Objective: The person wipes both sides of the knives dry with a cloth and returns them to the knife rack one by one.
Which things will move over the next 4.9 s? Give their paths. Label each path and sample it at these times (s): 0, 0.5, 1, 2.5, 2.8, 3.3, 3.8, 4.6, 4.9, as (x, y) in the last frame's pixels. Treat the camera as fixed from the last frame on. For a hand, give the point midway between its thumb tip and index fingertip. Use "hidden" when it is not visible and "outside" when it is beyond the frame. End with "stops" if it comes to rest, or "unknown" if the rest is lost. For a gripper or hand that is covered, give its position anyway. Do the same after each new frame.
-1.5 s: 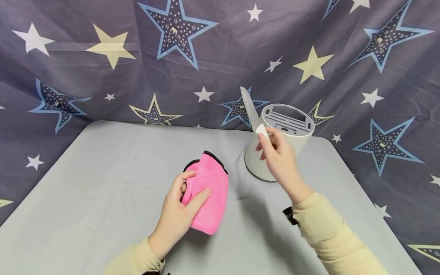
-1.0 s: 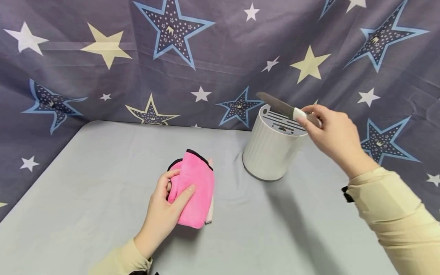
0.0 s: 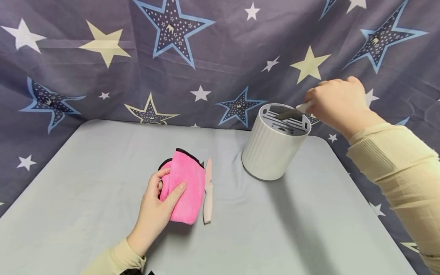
pink cloth with black trim: (186, 185) (185, 185) (184, 182) (172, 182) (172, 184) (173, 184) (172, 182) (174, 170) (180, 166)
white-handled knife with gray blade: (300, 110) (281, 114) hidden (281, 113) stops
pale pink knife: (208, 189) (208, 189) (208, 189) (208, 189) (209, 192) (214, 191) (218, 186) (226, 188) (225, 194)
left hand: (175, 177) (173, 177) (171, 174) (160, 174) (161, 176) (161, 176) (161, 173) (167, 165) (174, 165)
right hand: (303, 108) (284, 107) (272, 104) (205, 185) (203, 196) (209, 193) (214, 188) (225, 194) (223, 197)

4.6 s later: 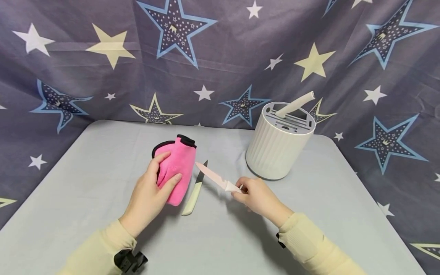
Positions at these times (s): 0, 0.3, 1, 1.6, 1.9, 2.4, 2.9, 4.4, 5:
pink cloth with black trim: (177, 168) (184, 164) (217, 181) (212, 188) (211, 188) (211, 189) (206, 184) (207, 187) (193, 181)
pale pink knife: (226, 185) (224, 190) (238, 197) (236, 197) (234, 196) (233, 196) (231, 192) stops
left hand: (171, 163) (177, 164) (197, 179) (198, 182) (194, 186) (199, 188) (197, 187) (200, 186) (188, 181)

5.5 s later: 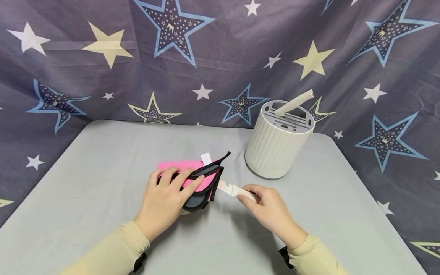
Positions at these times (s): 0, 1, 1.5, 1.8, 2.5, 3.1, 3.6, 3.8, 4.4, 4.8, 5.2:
pink cloth with black trim: (197, 183) (205, 187) (199, 184) (194, 183) (189, 177) (188, 169) (183, 172) (181, 175) (185, 181) (188, 182) (193, 183)
left hand: (192, 189) (198, 186) (194, 191) (190, 192) (178, 181) (173, 176) (175, 173) (174, 171) (178, 169) (178, 170) (181, 171)

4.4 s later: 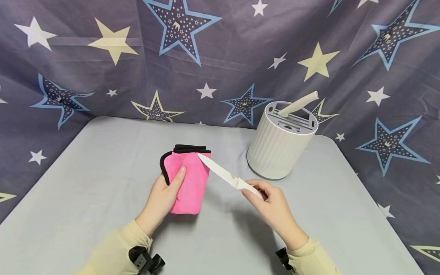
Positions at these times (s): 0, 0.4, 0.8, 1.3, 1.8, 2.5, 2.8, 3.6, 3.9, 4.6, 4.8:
pink cloth with black trim: (188, 180) (190, 180) (196, 182) (197, 184) (196, 184) (204, 189) (206, 191) (206, 192) (204, 189) (193, 183) (189, 181)
pale pink knife: (236, 183) (234, 183) (232, 183) (232, 182) (235, 181) (229, 179) (227, 176) (225, 176) (227, 178) (231, 183) (232, 183)
left hand: (180, 167) (181, 168) (184, 170) (185, 169) (184, 168) (192, 172) (196, 174) (196, 175) (193, 173) (180, 168) (177, 167)
right hand: (237, 188) (235, 188) (233, 188) (233, 187) (236, 186) (230, 184) (228, 183) (225, 182) (227, 184) (232, 188) (233, 189)

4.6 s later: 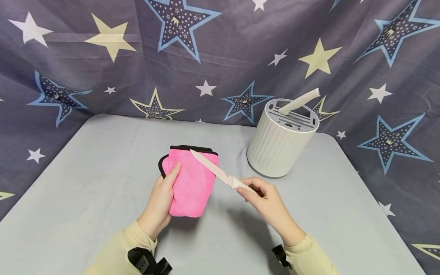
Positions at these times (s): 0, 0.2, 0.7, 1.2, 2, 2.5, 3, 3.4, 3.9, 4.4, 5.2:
pink cloth with black trim: (192, 181) (188, 179) (183, 177) (187, 179) (197, 185) (201, 188) (200, 188) (194, 185) (190, 182) (188, 180) (196, 176)
pale pink knife: (230, 181) (232, 182) (234, 183) (232, 181) (228, 175) (225, 172) (226, 175) (229, 179) (233, 183) (232, 183) (225, 184)
left hand: (179, 167) (176, 165) (172, 163) (175, 166) (186, 170) (190, 172) (189, 171) (183, 169) (178, 167) (176, 165) (192, 169)
right hand: (232, 186) (233, 187) (237, 188) (234, 186) (229, 181) (225, 179) (226, 181) (230, 185) (234, 188) (231, 190) (220, 190)

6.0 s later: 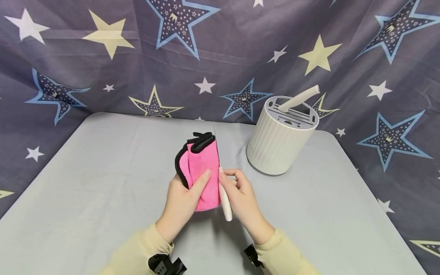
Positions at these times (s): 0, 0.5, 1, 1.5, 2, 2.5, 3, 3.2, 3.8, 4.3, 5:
pink cloth with black trim: (201, 172) (204, 172) (209, 179) (216, 186) (220, 195) (218, 196) (213, 192) (210, 190) (202, 181) (203, 182) (214, 191)
pale pink knife: (221, 172) (222, 169) (227, 164) (232, 158) (234, 149) (233, 152) (230, 159) (227, 158) (221, 169) (221, 167) (227, 150)
left hand: (202, 169) (204, 169) (210, 173) (217, 181) (220, 185) (218, 185) (211, 180) (207, 177) (198, 169) (201, 172) (213, 181)
right hand: (215, 174) (215, 173) (221, 169) (226, 163) (229, 163) (227, 163) (223, 167) (222, 169) (214, 174) (215, 171) (222, 167)

